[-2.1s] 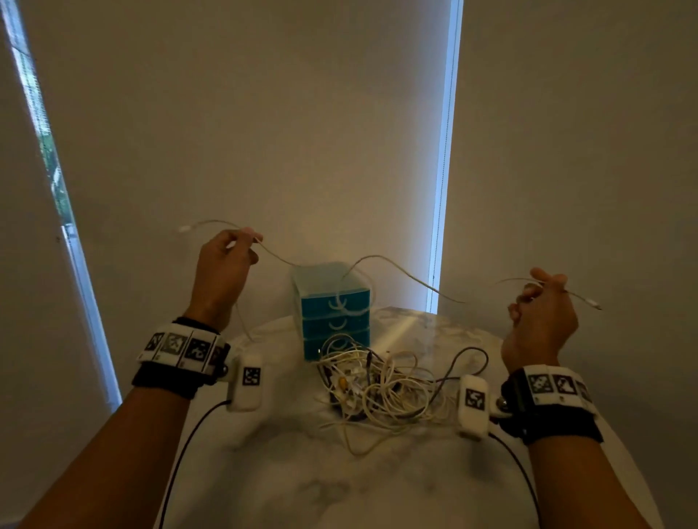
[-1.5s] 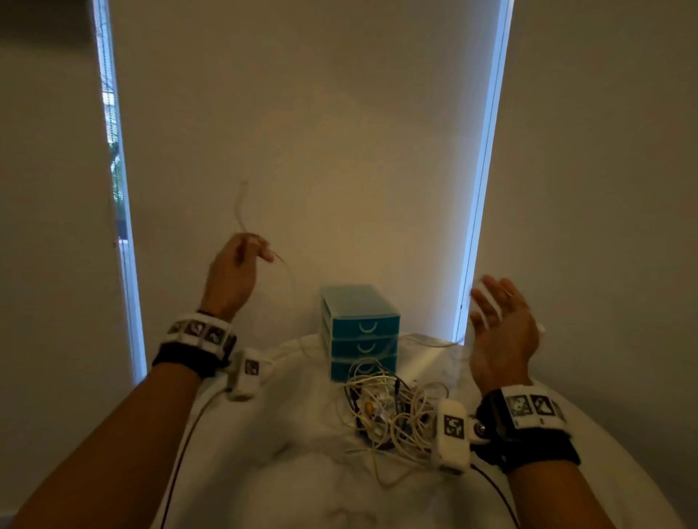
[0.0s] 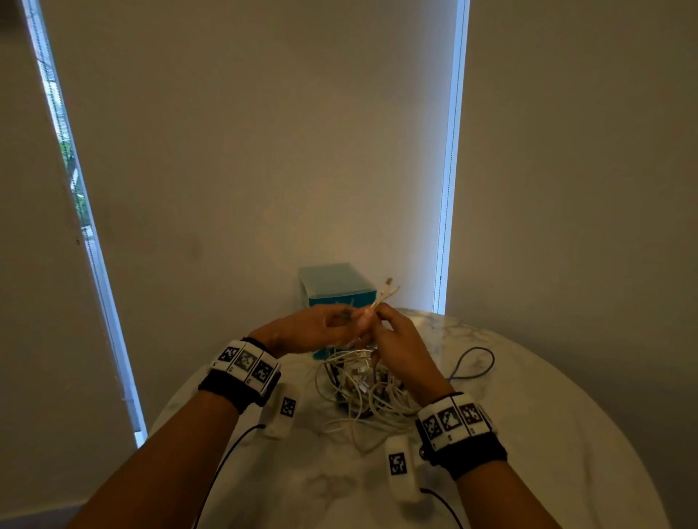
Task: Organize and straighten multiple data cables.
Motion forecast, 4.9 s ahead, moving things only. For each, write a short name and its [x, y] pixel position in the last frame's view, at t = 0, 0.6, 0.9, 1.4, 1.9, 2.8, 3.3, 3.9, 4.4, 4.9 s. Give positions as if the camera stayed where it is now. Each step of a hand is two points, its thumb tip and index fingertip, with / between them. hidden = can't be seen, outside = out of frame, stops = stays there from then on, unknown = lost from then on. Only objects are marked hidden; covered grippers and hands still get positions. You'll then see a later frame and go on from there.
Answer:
white data cable: [376, 302] [340, 319] [281, 331] [200, 373] [228, 372] [237, 367] stops
tangled bunch of cables: [365, 390] [365, 390] [365, 390] [365, 390] [364, 386] [396, 382] [385, 384] [382, 372] stops
left hand: [368, 322]/[373, 318] [281, 340]/[269, 358] [182, 317]/[181, 311] [369, 314]/[361, 337] [334, 294]/[345, 307] [378, 406]/[380, 389] [379, 407]/[380, 392] [369, 346]/[371, 350] [392, 344]/[377, 363] [365, 331]/[333, 317]
right hand: [369, 309]/[356, 315] [438, 275]/[434, 278] [377, 292]/[360, 305] [353, 333]/[346, 354] [364, 356]/[366, 383] [421, 334]/[426, 332] [397, 374]/[404, 346] [405, 354]/[403, 354] [395, 355]/[396, 348] [409, 335]/[403, 337]

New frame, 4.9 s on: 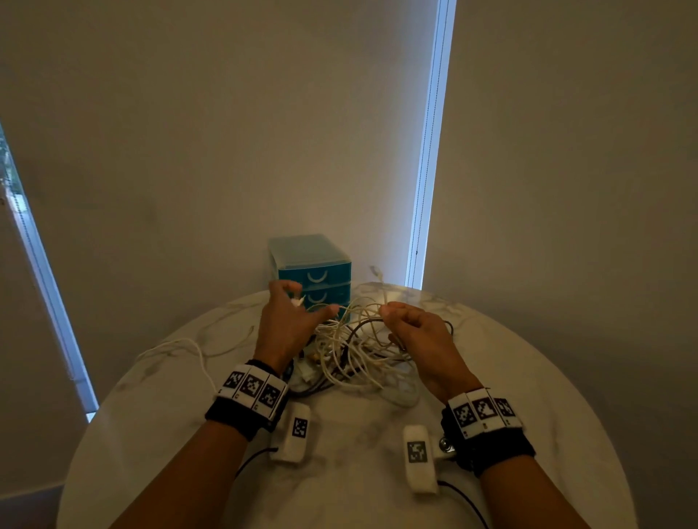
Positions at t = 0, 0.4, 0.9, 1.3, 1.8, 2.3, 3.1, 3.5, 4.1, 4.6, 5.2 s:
white data cable: [188, 341] [189, 341] [189, 340] [188, 339] [187, 341] [191, 342] [199, 342] [195, 340] [187, 338] [185, 338] [175, 350]
white data cable: hidden hidden hidden hidden hidden hidden hidden [373, 282] [326, 302] [325, 293] [323, 282]
tangled bunch of cables: [354, 351] [358, 354] [355, 355] [345, 349] [350, 354] [347, 359] [368, 363] [363, 360] [333, 360] [349, 369] [329, 363]
left hand: [337, 303]/[303, 289] [365, 316]/[360, 320] [331, 300]/[336, 317] [303, 305]/[310, 279] [357, 293]/[360, 282] [360, 287]/[358, 287] [374, 337]/[373, 333] [366, 308]/[358, 284] [310, 267]/[315, 279] [347, 296]/[345, 277] [284, 255]/[306, 279]
right hand: [385, 307]/[378, 310] [401, 300]/[386, 305] [398, 304]/[396, 297] [453, 292]/[452, 292] [401, 285]/[402, 290] [352, 329]/[355, 319] [417, 300]/[399, 301] [398, 298]/[385, 296] [359, 357]/[344, 354] [394, 286]/[369, 288] [352, 296]/[328, 292]

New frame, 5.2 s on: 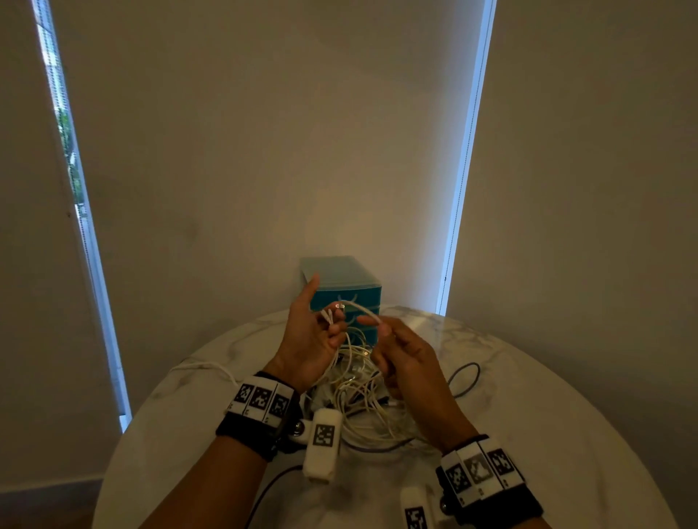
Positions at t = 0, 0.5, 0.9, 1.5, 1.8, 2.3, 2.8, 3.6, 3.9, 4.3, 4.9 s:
white data cable: [213, 364] [207, 361] [213, 360] [222, 359] stops
white data cable: [358, 308] [359, 315] [453, 322] [397, 295] [354, 260] [350, 268] [407, 331] [459, 353] [315, 360] [312, 367] [558, 394]
tangled bunch of cables: [358, 390] [358, 390] [377, 381] [378, 396] [373, 379] [383, 382] [401, 381] [394, 396] [379, 393] [383, 388] [392, 383]
left hand: [320, 278]/[340, 303] [286, 279]/[290, 272] [308, 271]/[335, 291] [360, 307]/[363, 321] [325, 278]/[336, 281] [336, 278]/[347, 278] [386, 334]/[381, 346] [389, 329]/[383, 326] [346, 287]/[344, 299] [372, 288]/[373, 294] [361, 335]/[363, 334]
right hand: [387, 324]/[363, 318] [428, 333]/[435, 347] [467, 321]/[452, 302] [423, 330]/[394, 358] [417, 356]/[415, 369] [397, 352]/[399, 354] [471, 322]/[470, 317] [434, 315]/[418, 306] [386, 361]/[392, 347] [396, 341]/[402, 330] [479, 308]/[462, 297]

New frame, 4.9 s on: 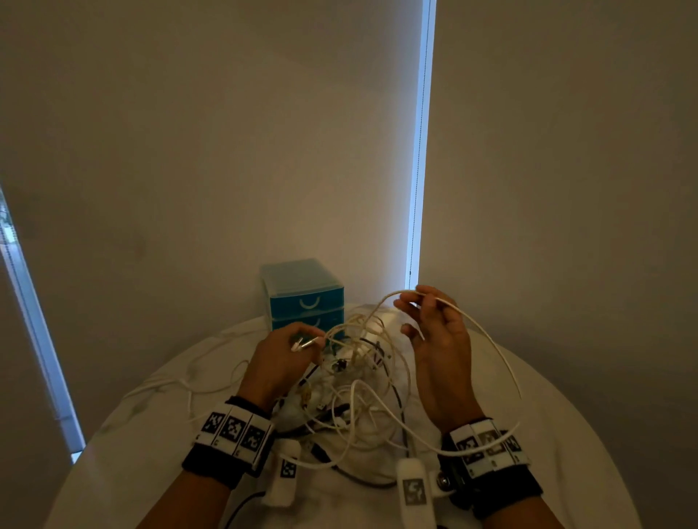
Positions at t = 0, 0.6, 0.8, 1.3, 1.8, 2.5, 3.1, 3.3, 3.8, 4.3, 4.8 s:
white data cable: [177, 382] [173, 388] [175, 382] [174, 388] hidden hidden [64, 442] [79, 429] [162, 382] [226, 345] [277, 316]
white data cable: [510, 376] [431, 381] [398, 366] [437, 378] [270, 327] [190, 368] [243, 385] [244, 387] [298, 315] [227, 374] [278, 319]
tangled bunch of cables: [347, 387] [340, 401] [338, 394] [341, 397] [299, 416] stops
left hand: [323, 339]/[324, 338] [325, 316]/[326, 320] [306, 292]/[309, 298] [344, 328]/[342, 307] [10, 187]/[31, 194] [159, 229]/[255, 262] [281, 265]/[334, 316] [284, 266]/[328, 313] [282, 246]/[322, 300] [236, 252]/[296, 284] [208, 367]/[210, 389]
right hand: [432, 301]/[416, 292] [360, 351]/[362, 334] [373, 346]/[374, 345] [397, 317]/[374, 337] [517, 272]/[512, 268] [266, 276]/[270, 281] [294, 327]/[294, 322] [295, 336]/[290, 345] [283, 317]/[295, 313] [274, 313]/[285, 308] [360, 241]/[368, 240]

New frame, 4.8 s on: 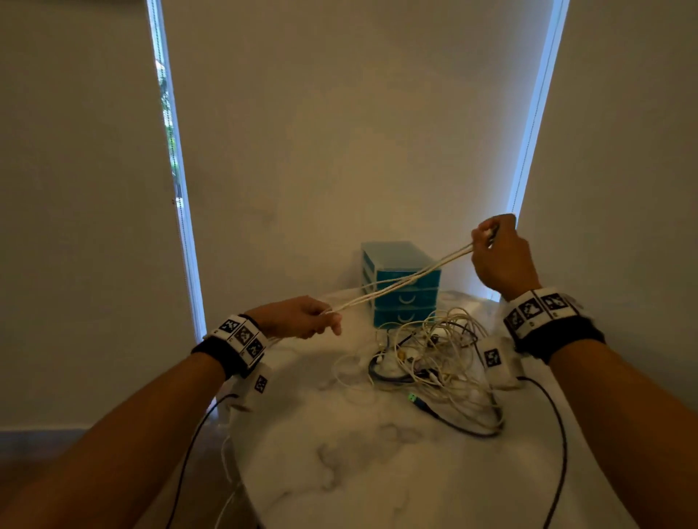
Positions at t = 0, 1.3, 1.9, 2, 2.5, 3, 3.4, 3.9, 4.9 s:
white data cable: [398, 284] hidden [377, 268] [384, 270] [315, 327] [310, 325] [315, 324] stops
white data cable: [398, 286] hidden [344, 316] [356, 324] [330, 342] [324, 338] [329, 337] stops
tangled bunch of cables: [436, 360] [436, 360] [454, 351] [469, 345] [498, 348] [475, 340] [485, 344] [491, 343] [491, 340]
left hand: [342, 315]/[339, 333] [433, 253]/[426, 308] [392, 269]/[387, 288] [402, 272]/[399, 288] [436, 305]/[443, 325] [399, 299]/[412, 312] [421, 300]/[435, 309] [390, 301]/[398, 307] [405, 283]/[416, 293]
right hand: [479, 228]/[484, 228] [432, 291]/[437, 296] [436, 319]/[436, 332] [481, 307]/[473, 316] [470, 333]/[467, 329] [470, 345]/[467, 331] [469, 317]/[454, 340] [533, 305]/[526, 302] [442, 334]/[434, 343]

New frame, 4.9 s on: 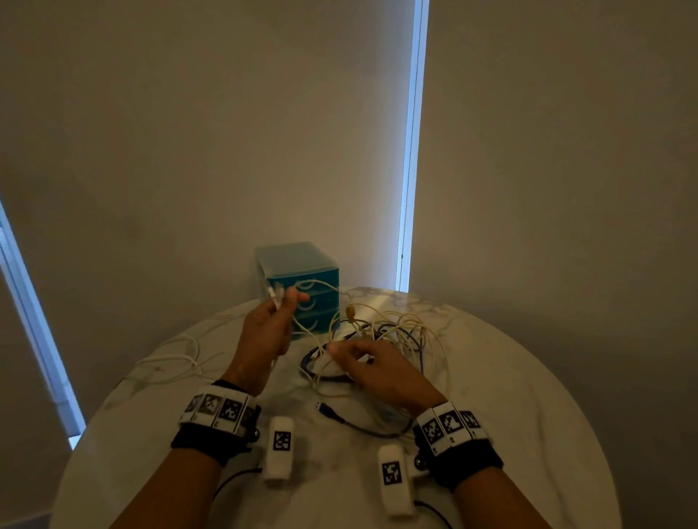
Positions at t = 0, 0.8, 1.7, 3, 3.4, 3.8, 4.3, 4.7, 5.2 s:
tangled bunch of cables: [373, 347] [374, 334] [383, 352] [355, 361] [351, 360] [348, 357] [370, 347] [356, 359] [365, 365]
left hand: [288, 291]/[304, 300] [257, 289]/[266, 288] [358, 335]/[363, 352] [294, 279]/[319, 293] [320, 298]/[325, 324] [257, 276]/[296, 289] [311, 282]/[324, 303] [272, 275]/[283, 291] [320, 298]/[327, 337]
right hand: [332, 344]/[329, 354] [422, 300]/[406, 303] [380, 301]/[355, 298] [385, 306]/[383, 304] [353, 308]/[349, 305] [369, 303]/[350, 312] [321, 326]/[313, 331] [360, 316]/[355, 339] [342, 316]/[343, 308]

